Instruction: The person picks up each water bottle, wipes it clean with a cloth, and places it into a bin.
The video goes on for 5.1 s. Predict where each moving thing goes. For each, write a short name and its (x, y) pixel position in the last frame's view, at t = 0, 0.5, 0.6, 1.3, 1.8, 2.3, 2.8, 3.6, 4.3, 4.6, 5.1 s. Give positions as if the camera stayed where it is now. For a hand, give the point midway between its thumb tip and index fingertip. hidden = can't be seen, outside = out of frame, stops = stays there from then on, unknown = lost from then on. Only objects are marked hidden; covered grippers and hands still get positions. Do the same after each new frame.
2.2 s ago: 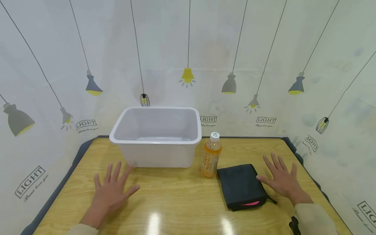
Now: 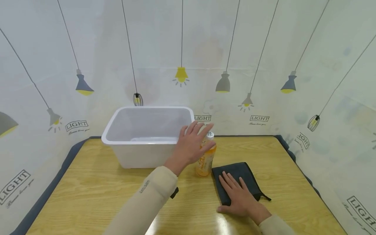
orange drink bottle with white cap: (206, 159) (206, 159) (206, 160) (206, 159) (205, 163) (203, 167) stops
left hand: (213, 132) (213, 133) (213, 133) (212, 135) (210, 138) (207, 141) stops

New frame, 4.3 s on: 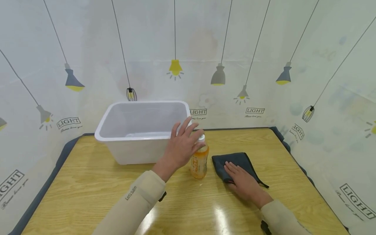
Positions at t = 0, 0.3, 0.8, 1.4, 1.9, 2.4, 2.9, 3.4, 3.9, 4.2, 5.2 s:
folded black cloth with pink inside: (234, 168) (233, 170) (234, 168) (227, 158) (213, 158) (207, 155) (207, 155) (209, 166) (215, 165) (212, 165) (212, 158)
right hand: (224, 172) (224, 171) (221, 176) (224, 152) (209, 149) (202, 146) (205, 143) (206, 157) (206, 168) (206, 165) (208, 146)

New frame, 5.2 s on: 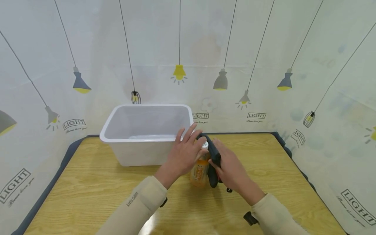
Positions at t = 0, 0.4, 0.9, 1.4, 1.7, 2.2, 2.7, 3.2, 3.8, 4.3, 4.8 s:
orange drink bottle with white cap: (200, 170) (200, 169) (200, 169) (200, 170) (200, 170) (200, 170) (200, 170) (200, 169) (201, 169) (208, 167) (214, 162)
folded black cloth with pink inside: (214, 161) (211, 161) (211, 170) (216, 169) (215, 169) (213, 169) (211, 159) (212, 168) (215, 169) (228, 160) (237, 155)
left hand: (206, 144) (205, 144) (205, 144) (206, 144) (206, 144) (205, 144) (205, 145) (205, 144) (206, 143) (215, 143) (219, 141)
right hand: (210, 148) (210, 151) (209, 161) (208, 172) (209, 173) (207, 157) (209, 148) (210, 159) (210, 172) (229, 151) (239, 144)

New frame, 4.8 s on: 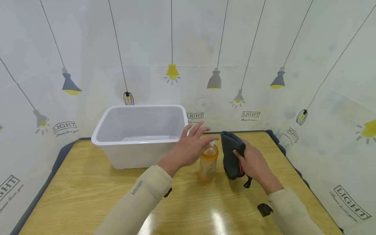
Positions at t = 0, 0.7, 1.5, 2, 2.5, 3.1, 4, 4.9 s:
folded black cloth with pink inside: (232, 155) (228, 152) (222, 155) (220, 155) (219, 167) (220, 169) (221, 153) (218, 170)
right hand: (233, 143) (229, 141) (218, 146) (217, 148) (219, 167) (215, 169) (216, 143) (215, 169)

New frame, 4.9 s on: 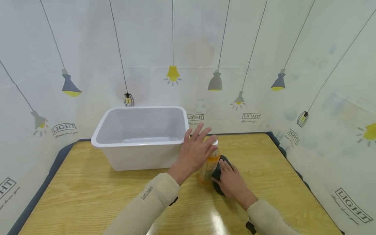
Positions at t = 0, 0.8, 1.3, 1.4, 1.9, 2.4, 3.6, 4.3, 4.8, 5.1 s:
folded black cloth with pink inside: (219, 172) (222, 168) (224, 156) (223, 155) (222, 158) (219, 172) (230, 158) (225, 153) (222, 156) (220, 156)
right hand: (216, 171) (216, 155) (219, 144) (218, 144) (219, 149) (219, 174) (231, 152) (226, 145) (217, 144) (215, 144)

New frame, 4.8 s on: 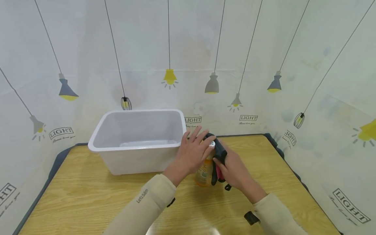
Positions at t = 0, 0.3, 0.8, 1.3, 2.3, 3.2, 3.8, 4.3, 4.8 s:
folded black cloth with pink inside: (219, 158) (217, 158) (217, 169) (218, 173) (219, 163) (218, 169) (216, 173) (217, 174) (219, 164)
right hand: (214, 146) (212, 147) (215, 163) (215, 183) (216, 148) (216, 161) (212, 174) (217, 176) (215, 151)

